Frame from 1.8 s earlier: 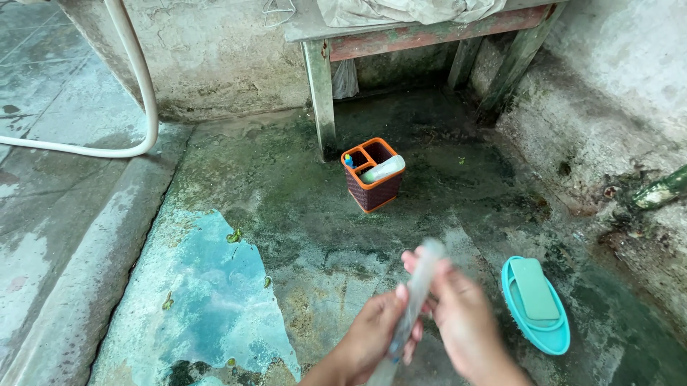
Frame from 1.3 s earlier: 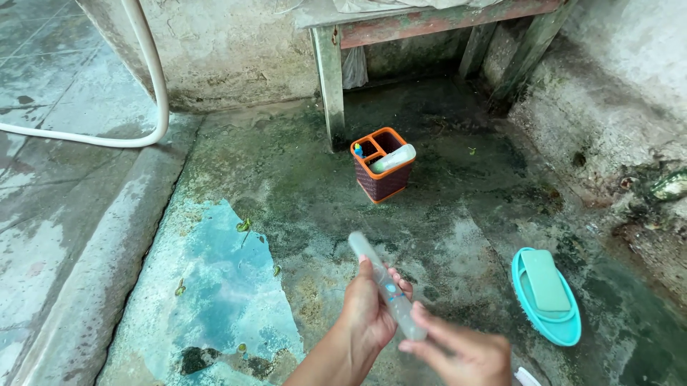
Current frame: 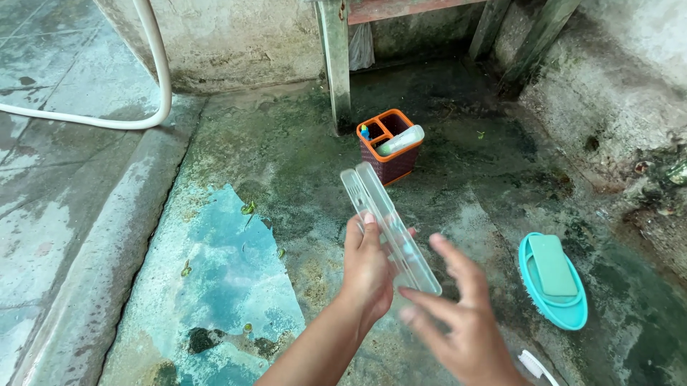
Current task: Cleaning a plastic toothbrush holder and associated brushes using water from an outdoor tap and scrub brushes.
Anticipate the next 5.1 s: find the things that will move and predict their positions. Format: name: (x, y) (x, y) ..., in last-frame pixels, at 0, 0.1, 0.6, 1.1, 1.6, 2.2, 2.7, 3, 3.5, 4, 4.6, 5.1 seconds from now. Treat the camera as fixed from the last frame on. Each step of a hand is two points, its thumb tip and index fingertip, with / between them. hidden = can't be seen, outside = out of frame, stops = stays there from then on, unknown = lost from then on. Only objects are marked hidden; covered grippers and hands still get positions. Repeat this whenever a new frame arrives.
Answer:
clear plastic toothbrush case: (391, 232) (387, 229) (380, 236) (385, 226) (402, 233) (421, 271) (410, 265) (410, 270) (443, 247) (648, 91) outside (683, 121)
left hand: (367, 217)/(380, 214) (371, 220)/(377, 215) (381, 231)/(365, 216) (383, 228)/(371, 205) (403, 238)/(395, 206) (412, 251)/(423, 239) (396, 240)/(408, 234) (413, 267)/(407, 245) (446, 265)/(438, 244) outside outside outside
right hand: (415, 304)/(412, 285) (406, 316)/(400, 298) (421, 302)/(419, 284) (448, 268)/(442, 270) (428, 266)/(426, 278) (432, 276)/(434, 246) (404, 327)/(408, 295) (505, 271)/(569, 229) (591, 292)/(639, 247) unknown

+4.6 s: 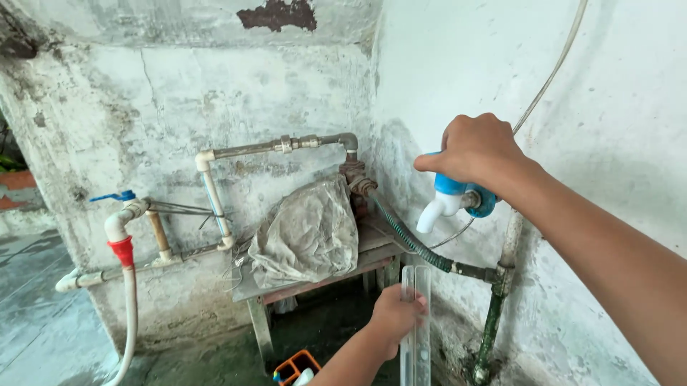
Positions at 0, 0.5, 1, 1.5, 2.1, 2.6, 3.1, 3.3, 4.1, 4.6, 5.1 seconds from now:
clear plastic toothbrush case: (415, 330) (418, 377) outside outside outside outside outside outside outside outside outside
left hand: (423, 303)/(423, 305) (423, 351)/(425, 348) (426, 381)/(426, 383) (429, 376)/(433, 384) (426, 374)/(428, 374) (410, 365)/(419, 378) outside outside outside outside outside
right hand: (421, 171)/(454, 161) (471, 205)/(467, 192) (394, 325)/(390, 339) (412, 352)/(406, 348) (421, 377)/(415, 367) outside outside outside outside outside outside

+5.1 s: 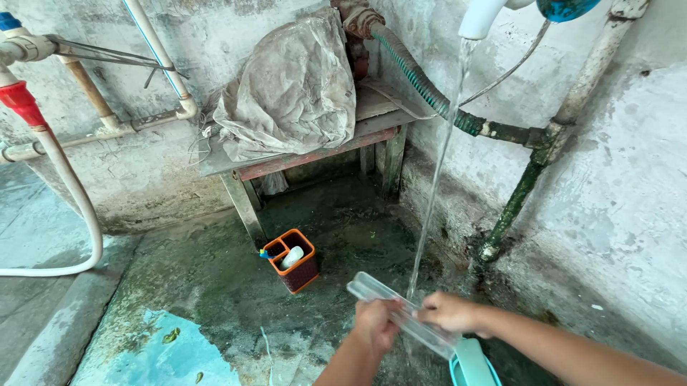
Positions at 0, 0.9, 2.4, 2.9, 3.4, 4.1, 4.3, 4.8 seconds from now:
clear plastic toothbrush case: (404, 314) (419, 354) (423, 340) (414, 320) (373, 316) (349, 344) (352, 349) (367, 355)
red and white toothbrush: hidden hidden hidden hidden (416, 376) (422, 326) stops
left hand: (393, 298)/(385, 295) (415, 322)/(420, 314) (397, 292)/(411, 304) (413, 276)/(419, 284) (375, 271)/(370, 270) (359, 290)/(353, 290) (364, 296)/(360, 299) (373, 314)/(369, 305)
right hand: (419, 314)/(423, 322) (411, 312)/(409, 303) (395, 275)/(391, 276) unknown

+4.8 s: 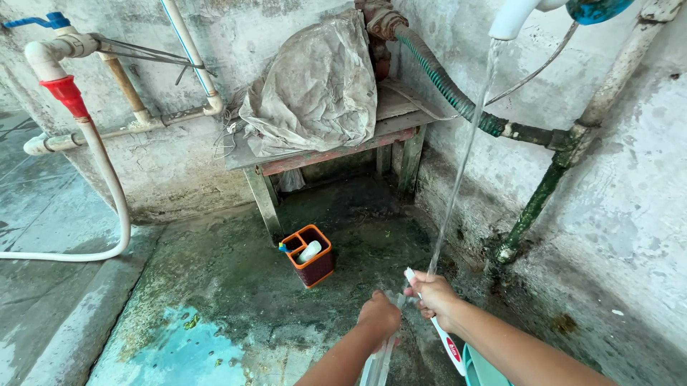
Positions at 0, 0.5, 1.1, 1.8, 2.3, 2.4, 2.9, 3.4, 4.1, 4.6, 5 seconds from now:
clear plastic toothbrush case: (381, 348) (390, 357) (433, 342) (417, 316) (319, 333) (335, 344) (342, 357) (336, 352) (349, 354) (360, 350) (362, 345)
red and white toothbrush: (435, 322) (425, 306) (450, 332) (451, 349) (420, 356) (409, 355) (379, 342) (337, 357) (346, 357) (355, 355) (358, 347)
left hand: (388, 308)/(383, 300) (402, 304)/(389, 304) (430, 284)/(420, 285) (426, 264)/(424, 266) (320, 277)/(326, 276) (310, 283)/(316, 285) (264, 321)/(296, 308) (296, 352)/(307, 316) (328, 348)/(316, 316) (338, 340)/(329, 314) (334, 323)/(324, 306)
right hand: (412, 277)/(405, 276) (419, 260)/(408, 265) (419, 283)/(437, 290) (440, 323)/(437, 315) (405, 360)/(396, 347) (393, 361)/(376, 342) (370, 323)/(358, 329) (337, 373)/(331, 347) (350, 367)/(345, 350) (362, 361)/(353, 348) outside/(371, 313)

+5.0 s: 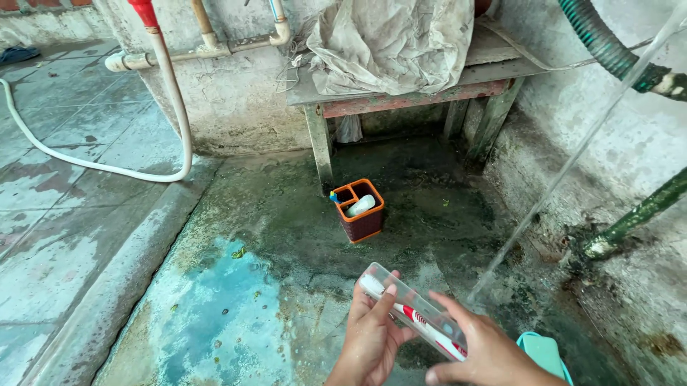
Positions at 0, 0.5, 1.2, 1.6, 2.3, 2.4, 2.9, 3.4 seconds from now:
clear plastic toothbrush case: (416, 315) (453, 318) (501, 266) (489, 288) (509, 295) (510, 293) (510, 303) (501, 306)
red and white toothbrush: (412, 316) (450, 315) (501, 264) (489, 288) (509, 300) (511, 297) (511, 308) (502, 314)
left hand: (389, 286)/(379, 266) (446, 295)/(407, 257) (497, 266)/(485, 252) (494, 236)/(499, 257) (472, 246)/(531, 260) (478, 248)/(535, 256) (484, 260)/(523, 258) (477, 262)/(516, 266)
right hand: (429, 379)/(431, 283) (453, 306)/(449, 307) (516, 248)/(485, 255) (499, 290)/(486, 280) (520, 314)/(510, 277) (524, 312)/(517, 273) (525, 295)/(506, 273) (513, 297)/(492, 282)

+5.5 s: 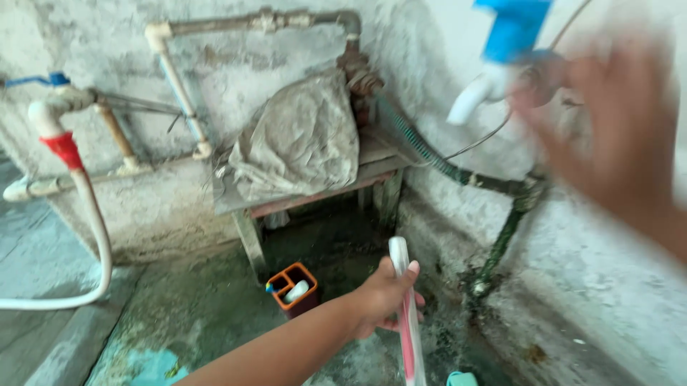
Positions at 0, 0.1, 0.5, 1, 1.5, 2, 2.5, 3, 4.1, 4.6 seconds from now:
clear plastic toothbrush case: (408, 316) (397, 335) outside outside outside (367, 340) (373, 381) outside (371, 385) (379, 373)
red and white toothbrush: (406, 316) (395, 335) outside outside outside (367, 341) (365, 383) (378, 382) outside (377, 382)
left hand: (415, 264)/(410, 276) (403, 276)/(412, 301) (349, 302)/(395, 347) outside (374, 380)/(374, 380) (374, 340)/(372, 346) outside/(366, 369) outside/(368, 380) outside/(366, 382) (359, 380)/(372, 362)
right hand: (502, 121)/(505, 96) (467, 283)/(445, 267) (387, 385)/(366, 350) outside/(375, 376) (374, 368)/(373, 350) (367, 384)/(379, 347) (378, 384)/(383, 356) outside outside outside/(350, 356)

